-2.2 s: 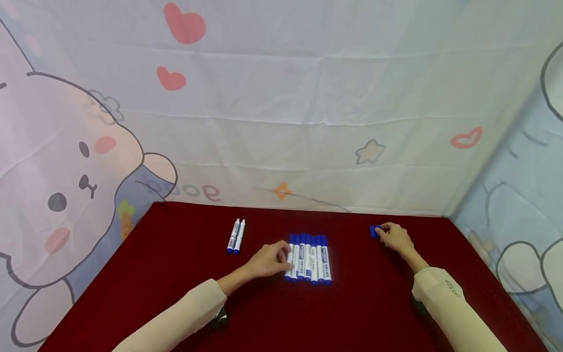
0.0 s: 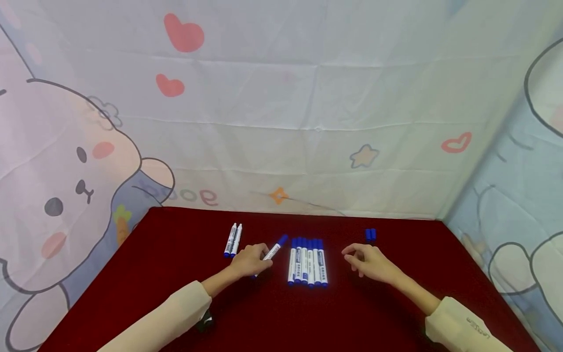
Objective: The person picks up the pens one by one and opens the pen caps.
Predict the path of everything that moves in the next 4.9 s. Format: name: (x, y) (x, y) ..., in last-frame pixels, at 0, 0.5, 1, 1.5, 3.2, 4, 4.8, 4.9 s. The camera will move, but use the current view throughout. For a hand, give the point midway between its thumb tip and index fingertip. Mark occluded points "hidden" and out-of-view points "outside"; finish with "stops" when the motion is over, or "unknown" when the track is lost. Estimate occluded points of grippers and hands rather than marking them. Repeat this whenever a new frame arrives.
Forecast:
white marker pen with blue end: (270, 255) (287, 265) (297, 272) (298, 279) (273, 270) (284, 261) (269, 252) (267, 250)
blue pen cap: (282, 241) (304, 256) (316, 267) (318, 277) (347, 260) (333, 267) (334, 273) (333, 273)
left hand: (269, 257) (280, 264) (289, 270) (294, 274) (272, 261) (281, 261) (273, 245) (271, 243)
right hand: (338, 250) (330, 254) (320, 264) (316, 271) (334, 259) (325, 263) (325, 269) (325, 270)

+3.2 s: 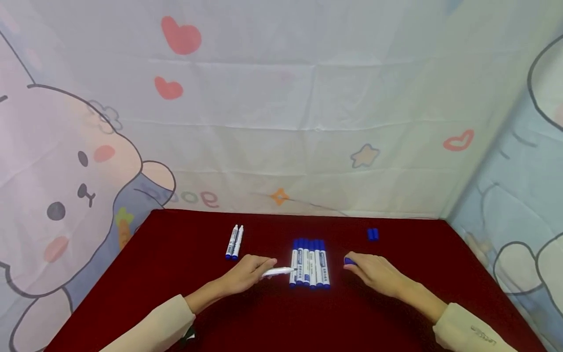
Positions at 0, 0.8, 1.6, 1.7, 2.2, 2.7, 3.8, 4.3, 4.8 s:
white marker pen with blue end: (274, 272) (285, 262) (270, 253) (268, 251) (254, 240) (233, 230) (225, 240) stops
blue pen cap: (349, 261) (335, 268) (336, 274) (335, 274) (334, 275) (335, 278) (335, 279) stops
left hand: (273, 263) (282, 262) (274, 246) (272, 244) (257, 232) (237, 224) (230, 232) (231, 234) (227, 229)
right hand: (336, 260) (326, 264) (326, 270) (326, 271) (326, 272) (326, 274) stops

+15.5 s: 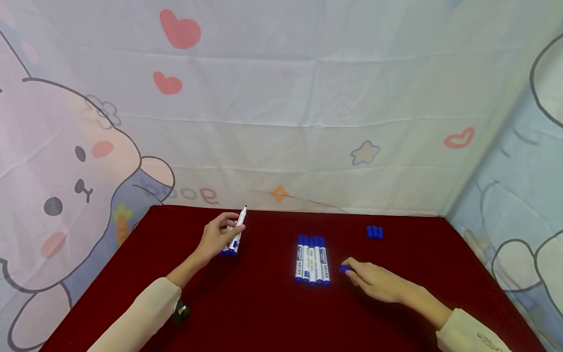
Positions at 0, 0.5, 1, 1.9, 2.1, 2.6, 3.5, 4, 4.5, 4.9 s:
white marker pen with blue end: (238, 228) (228, 225) (220, 229) (220, 235) stops
blue pen cap: (344, 269) (344, 271) (344, 275) (344, 275) (343, 276) (344, 277) (350, 275) (356, 271) (365, 253) (380, 239)
left hand: (242, 219) (232, 218) (224, 220) (224, 225) (224, 225) (225, 225) (233, 219) (254, 225) (274, 237) (285, 246)
right hand: (337, 265) (337, 266) (337, 269) (337, 270) (337, 271) (337, 271) (342, 270) (348, 266) (358, 251) (370, 233)

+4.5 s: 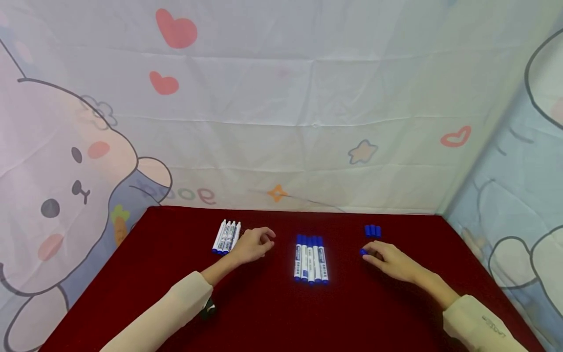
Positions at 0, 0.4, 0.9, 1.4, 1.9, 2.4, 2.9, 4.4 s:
blue pen cap: (363, 252) (378, 238) (386, 226) (384, 227) stops
left hand: (272, 237) (283, 245) (292, 253) (296, 254) (297, 255) (295, 256) (287, 256) (292, 265)
right hand: (356, 250) (368, 232) (378, 223) (377, 223) (375, 224) (377, 224) (381, 227) (320, 262)

